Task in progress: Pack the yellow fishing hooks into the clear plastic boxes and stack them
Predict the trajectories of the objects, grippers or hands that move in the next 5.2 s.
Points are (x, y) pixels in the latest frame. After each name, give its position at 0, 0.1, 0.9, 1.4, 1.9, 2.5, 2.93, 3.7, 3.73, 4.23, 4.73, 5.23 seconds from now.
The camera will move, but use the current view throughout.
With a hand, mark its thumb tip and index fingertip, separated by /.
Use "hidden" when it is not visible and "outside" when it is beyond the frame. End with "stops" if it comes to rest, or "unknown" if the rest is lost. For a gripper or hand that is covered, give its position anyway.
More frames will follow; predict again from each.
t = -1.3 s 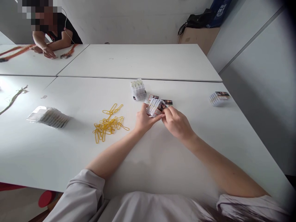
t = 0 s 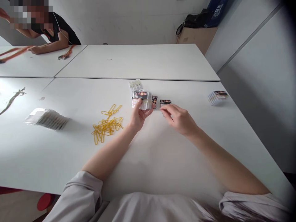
stack of clear plastic boxes with dark labels: (142, 101) (145, 103) (152, 114) (152, 113) (153, 114) (153, 113) (153, 113) (153, 114) (153, 114) (150, 114) (153, 113) (154, 113)
left hand: (140, 98)/(145, 97) (145, 101)/(150, 99) (143, 105)/(151, 105) (150, 107)/(151, 110) (149, 108)/(152, 104) (148, 109)/(151, 103) (150, 107)/(151, 103) (144, 110)/(147, 104) (145, 110)/(147, 104) (142, 110)/(145, 105) (147, 106)/(151, 106) (150, 107)/(153, 111)
right hand: (164, 111)/(160, 113) (165, 109)/(161, 110) (155, 121)/(154, 110) (158, 105)/(153, 107) (158, 107)/(154, 103) (158, 108)/(158, 99) (156, 107)/(156, 99) (162, 110)/(159, 104) (162, 110)/(158, 104) (157, 111)/(158, 101) (158, 109)/(157, 103) (159, 107)/(154, 108)

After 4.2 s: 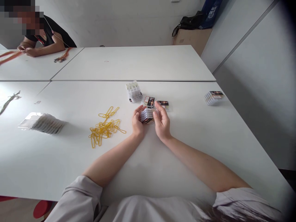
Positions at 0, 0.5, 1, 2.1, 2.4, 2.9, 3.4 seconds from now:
stack of clear plastic boxes with dark labels: (147, 115) (151, 115) (152, 115) (156, 112) (158, 112) (172, 107) (223, 89)
left hand: (139, 112)/(143, 106) (144, 108)/(149, 108) (147, 109)/(150, 112) (144, 106)/(151, 108) (149, 107)/(154, 112) (147, 106)/(154, 111) (151, 110)/(156, 113)
right hand: (155, 112)/(155, 102) (155, 110)/(154, 104) (156, 108)/(151, 109) (158, 109)/(157, 109) (162, 107)/(162, 106) (173, 104)/(172, 103) (216, 91)/(240, 80)

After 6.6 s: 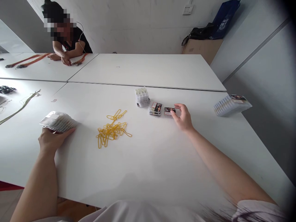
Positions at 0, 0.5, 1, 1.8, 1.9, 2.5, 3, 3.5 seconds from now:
tall stack of clear plastic boxes: (58, 122) (58, 121) (74, 115) (128, 107) (130, 107) (149, 113) (166, 113) (178, 113)
short stack of labelled clear boxes: (155, 109) (155, 110) (156, 110) (165, 112) (161, 111) (164, 101) (164, 101) (165, 107)
clear plastic hook box with dark label: (170, 112) (155, 107) (156, 107) (166, 108) (162, 107) (163, 100) (163, 100) (164, 104)
left hand: (76, 130)/(57, 129) (77, 130)/(60, 130) (91, 125)/(80, 122) (135, 121)/(130, 112) (137, 122)/(132, 113) (152, 129)/(150, 115) (163, 129)/(165, 112) (164, 118)/(170, 102)
right hand: (171, 111)/(173, 105) (153, 117)/(153, 99) (156, 116)/(156, 98) (166, 118)/(161, 103) (162, 116)/(158, 101) (154, 131)/(148, 111) (167, 128)/(165, 110) (177, 126)/(177, 111)

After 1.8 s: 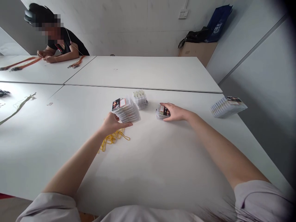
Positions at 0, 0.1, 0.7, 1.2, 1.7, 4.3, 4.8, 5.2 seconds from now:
tall stack of clear plastic boxes: (125, 110) (128, 111) (148, 116) (165, 115) (179, 116) (159, 104) stops
short stack of labelled clear boxes: (163, 114) (159, 113) (161, 105) (161, 105) (164, 110) (162, 96) stops
clear plastic hook box with dark label: (164, 110) (160, 110) (161, 103) (161, 103) (162, 107) (157, 92) stops
left hand: (133, 124)/(128, 116) (135, 125)/(130, 116) (150, 133)/(148, 118) (161, 132)/(163, 114) (162, 121)/(167, 104) unknown
right hand: (164, 120)/(159, 105) (161, 118)/(156, 103) (152, 135)/(146, 114) (165, 131)/(163, 113) (175, 128)/(175, 113) (174, 96)/(166, 95) (169, 100)/(165, 98) (171, 99)/(165, 98)

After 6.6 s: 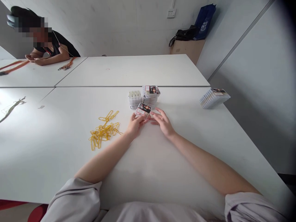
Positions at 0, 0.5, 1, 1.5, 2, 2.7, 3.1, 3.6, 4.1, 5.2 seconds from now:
clear plastic hook box with dark label: (143, 110) (148, 115) (148, 117) (149, 118) (150, 119) (150, 119) stops
left hand: (147, 114)/(143, 112) (150, 120)/(148, 114) (149, 120)/(148, 114) (149, 122)/(148, 111) (147, 120)/(147, 110) (147, 117)/(149, 122) (145, 115)/(149, 120) (150, 121)/(150, 118) (148, 120)/(146, 111) (148, 118)/(147, 108)
right hand: (154, 113)/(154, 106) (154, 114)/(154, 111) (148, 121)/(147, 117) (147, 127)/(147, 116) (147, 127)/(147, 118) (147, 127)/(147, 121) (147, 125)/(147, 123) (147, 126)/(147, 122) (148, 125)/(151, 109) (149, 124)/(152, 108)

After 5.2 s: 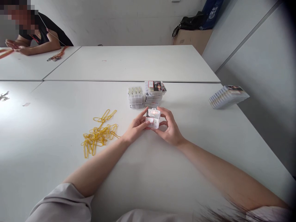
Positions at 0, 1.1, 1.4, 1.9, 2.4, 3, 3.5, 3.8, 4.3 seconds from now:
left hand: (151, 121)/(149, 107) (149, 119)/(149, 117) (149, 119)/(149, 117) (148, 119)/(149, 117) (149, 119)/(149, 117) (154, 123)/(150, 113) (146, 117)/(157, 116) (145, 117)/(158, 118) (143, 119)/(156, 120)

